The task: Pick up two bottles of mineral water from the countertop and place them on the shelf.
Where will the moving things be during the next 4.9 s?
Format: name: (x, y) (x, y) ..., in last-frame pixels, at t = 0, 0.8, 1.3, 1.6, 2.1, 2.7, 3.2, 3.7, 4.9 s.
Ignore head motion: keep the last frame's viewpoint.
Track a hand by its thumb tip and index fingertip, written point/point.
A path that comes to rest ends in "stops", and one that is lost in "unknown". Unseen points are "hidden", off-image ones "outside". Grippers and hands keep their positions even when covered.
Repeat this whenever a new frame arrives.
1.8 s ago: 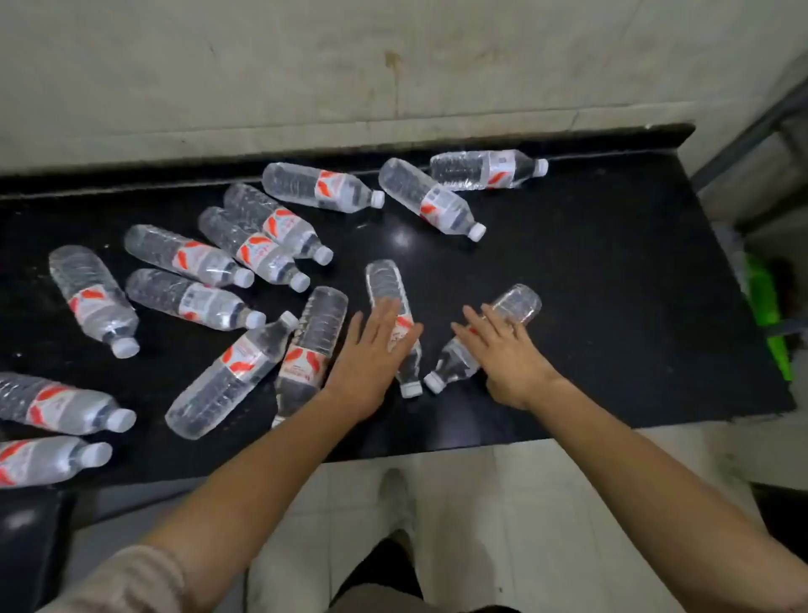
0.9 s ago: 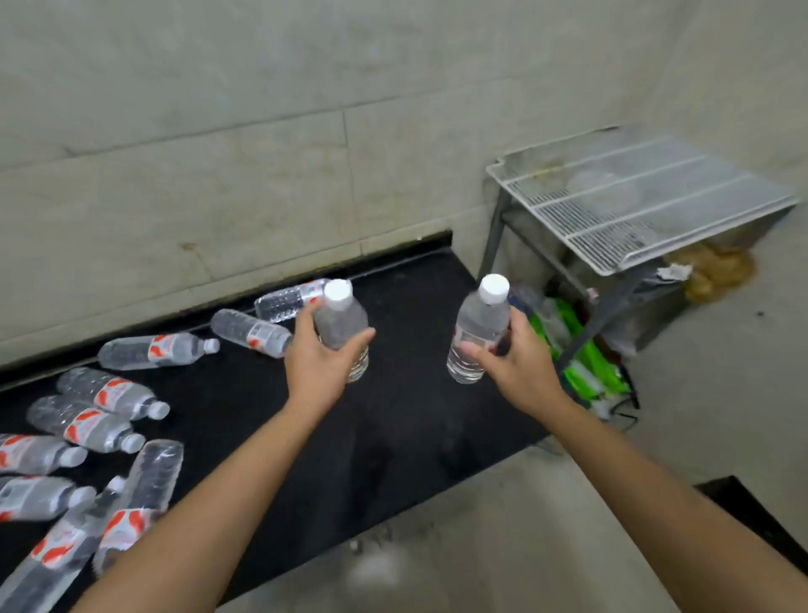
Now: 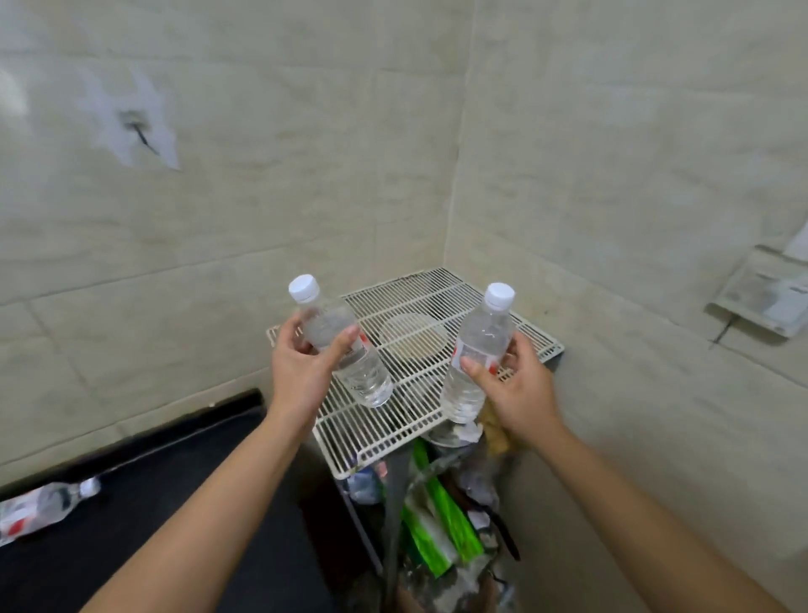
clear water bottle with white cap: (345, 345) (365, 323) (362, 329) (350, 335) (330, 281) (331, 263) stops
clear water bottle with white cap: (478, 355) (459, 315) (453, 316) (439, 312) (404, 267) (358, 255) (355, 256) stops
left hand: (359, 334)/(328, 311) (379, 298)/(353, 291) (366, 296)/(349, 299) (352, 298)/(334, 294) (333, 242)/(322, 245) (337, 223)/(327, 224) (335, 228)/(327, 226) (322, 241)/(292, 233) outside
right hand: (464, 360)/(486, 335) (453, 303)/(460, 258) (450, 281)/(431, 285) (430, 273)/(415, 279) (394, 236)/(392, 241) (346, 223)/(343, 223) (346, 226)/(350, 225) (386, 243)/(387, 222) outside

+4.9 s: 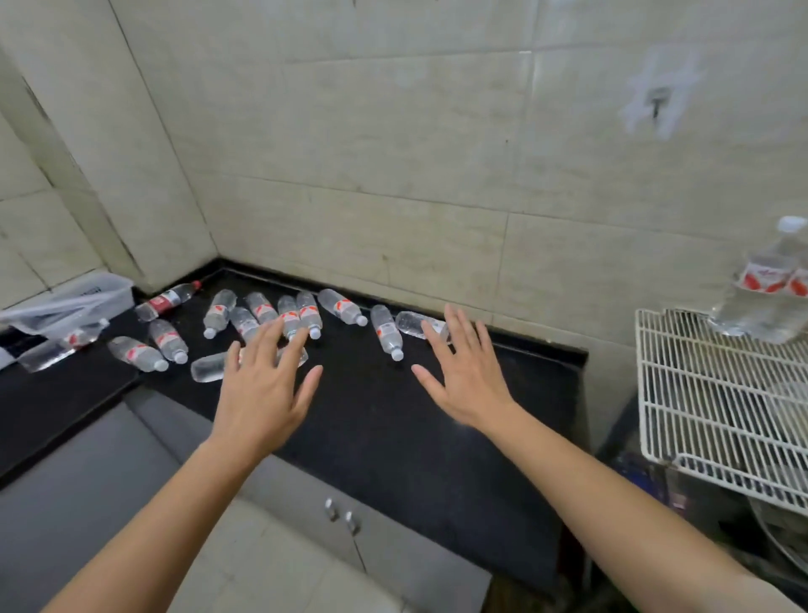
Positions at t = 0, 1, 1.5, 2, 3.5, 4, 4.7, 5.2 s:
clear water bottle with white cap: (386, 331) (386, 331) (386, 334) (378, 345) (372, 342) (429, 312) (717, 389) outside
clear water bottle with white cap: (423, 327) (423, 327) (428, 330) (442, 361) (429, 388) (472, 358) outside outside
left hand: (314, 368)/(297, 341) (363, 342)/(385, 321) (380, 349)/(399, 330) (372, 359)/(388, 345) (381, 340)/(382, 340) (442, 298)/(449, 313) (746, 413)/(737, 366) outside
right hand: (419, 364)/(431, 325) (422, 340)/(435, 316) (418, 344)/(432, 320) (431, 348)/(458, 370) (424, 362)/(439, 385) (473, 327)/(478, 354) outside outside

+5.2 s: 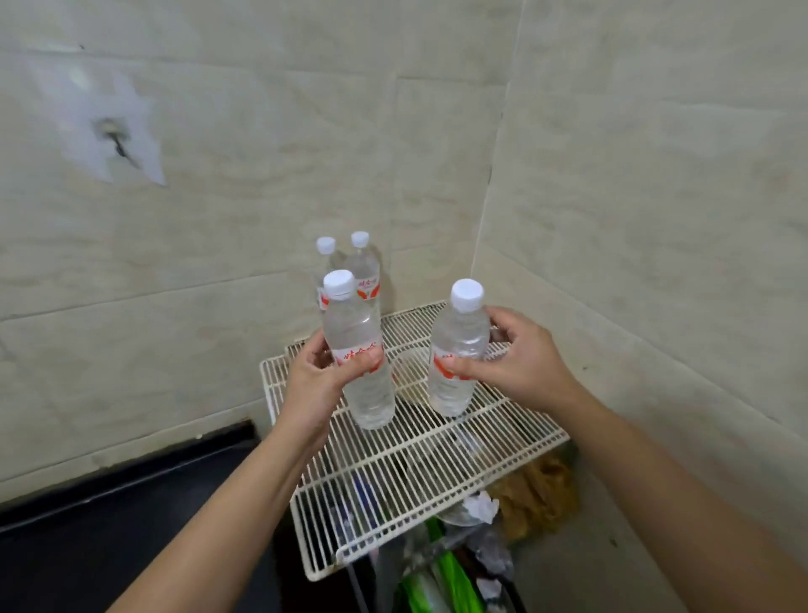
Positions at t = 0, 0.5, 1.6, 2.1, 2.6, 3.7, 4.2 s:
clear water bottle with white cap: (357, 351) (375, 321) (432, 271) (416, 264) (415, 263) (412, 277) hidden
clear water bottle with white cap: (458, 349) (438, 309) (466, 257) (446, 257) (443, 256) (439, 277) hidden
left hand: (378, 357)/(357, 329) (391, 330)/(368, 306) (421, 253)/(413, 233) (406, 238)/(391, 221) (405, 236)/(386, 222) (11, 477)/outside unknown
right hand: (445, 364)/(459, 321) (438, 326)/(439, 282) (442, 250)/(441, 239) (424, 248)/(419, 235) (418, 244)/(416, 232) (198, 366)/(187, 302) unknown

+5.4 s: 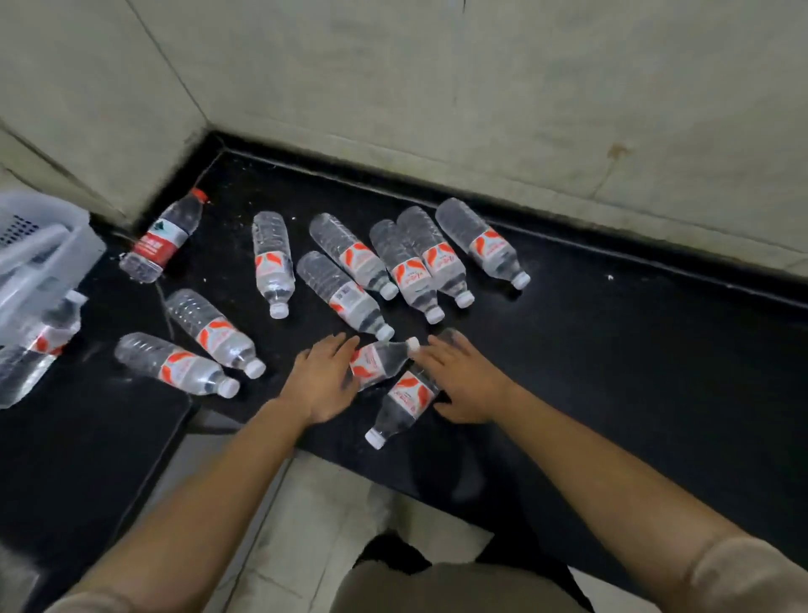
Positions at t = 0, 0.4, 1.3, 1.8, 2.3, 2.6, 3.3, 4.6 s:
clear water bottle with white cap: (360, 365) (355, 359) (365, 383) (365, 383) (364, 391) (398, 360) outside hidden
clear water bottle with white cap: (412, 393) (429, 384) (478, 396) (493, 387) (524, 391) (541, 420) outside hidden
left hand: (360, 374)/(350, 333) (380, 372)/(365, 334) (375, 360)/(363, 351) (388, 399)/(358, 352) (385, 401)/(364, 368) (419, 377)/(404, 337) outside unknown
right hand: (438, 400)/(413, 346) (453, 400)/(454, 349) (464, 437)/(504, 402) (482, 416)/(525, 360) (510, 416)/(536, 358) (518, 415)/(582, 388) outside unknown

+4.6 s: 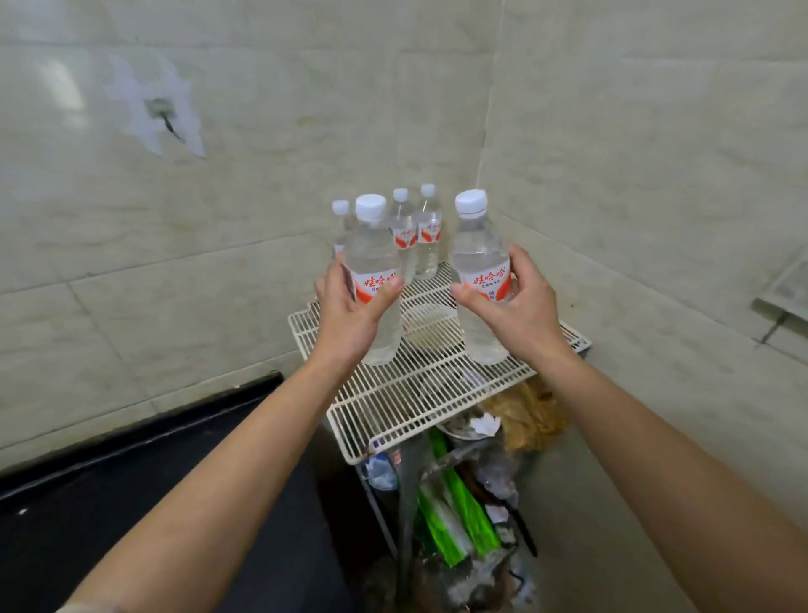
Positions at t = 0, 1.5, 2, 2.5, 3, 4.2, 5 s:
clear water bottle with white cap: (374, 281) (359, 270) stops
clear water bottle with white cap: (480, 278) (386, 268) (382, 262) (389, 257) stops
left hand: (404, 276)/(370, 258) (376, 310)/(361, 300) (373, 306)/(351, 290) (315, 338)/(287, 324) outside outside outside
right hand: (453, 288)/(480, 252) (391, 304)/(397, 287) (390, 302)/(401, 271) (367, 320)/(374, 275) (104, 553)/(78, 479) outside outside

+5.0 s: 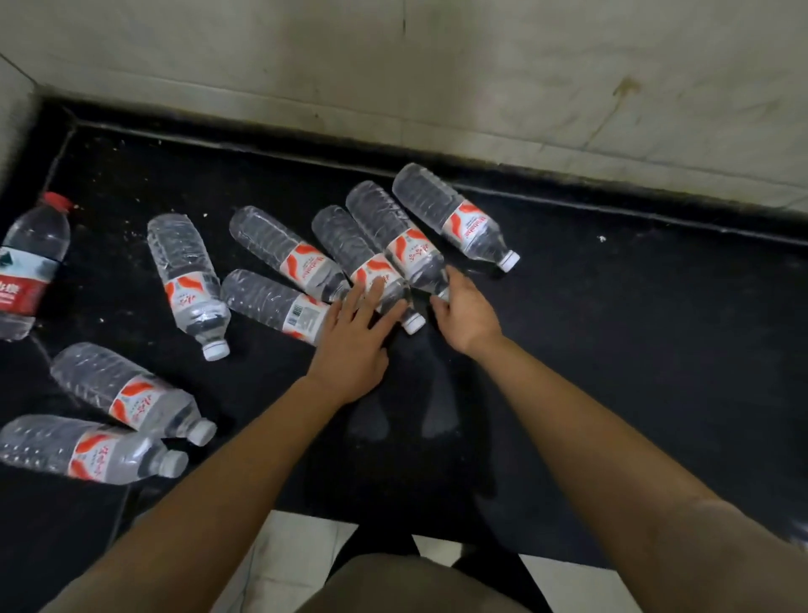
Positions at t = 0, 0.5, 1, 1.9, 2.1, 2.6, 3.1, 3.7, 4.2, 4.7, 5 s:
clear water bottle with white cap: (366, 267) (374, 260) (488, 344) (484, 380) (535, 390) outside outside outside outside outside outside
clear water bottle with white cap: (400, 241) (519, 318) (637, 414) (586, 478) (631, 512) outside outside hidden outside outside outside
left hand: (377, 352)/(397, 301) (409, 332)/(430, 323) (552, 375)/(551, 350) (510, 398)/(489, 345) (562, 414)/(550, 362) outside outside outside outside outside outside
right hand: (430, 298)/(449, 265) (560, 377)/(567, 341) (690, 385)/(718, 373) (547, 465)/(629, 429) (585, 510)/(669, 470) outside outside unknown

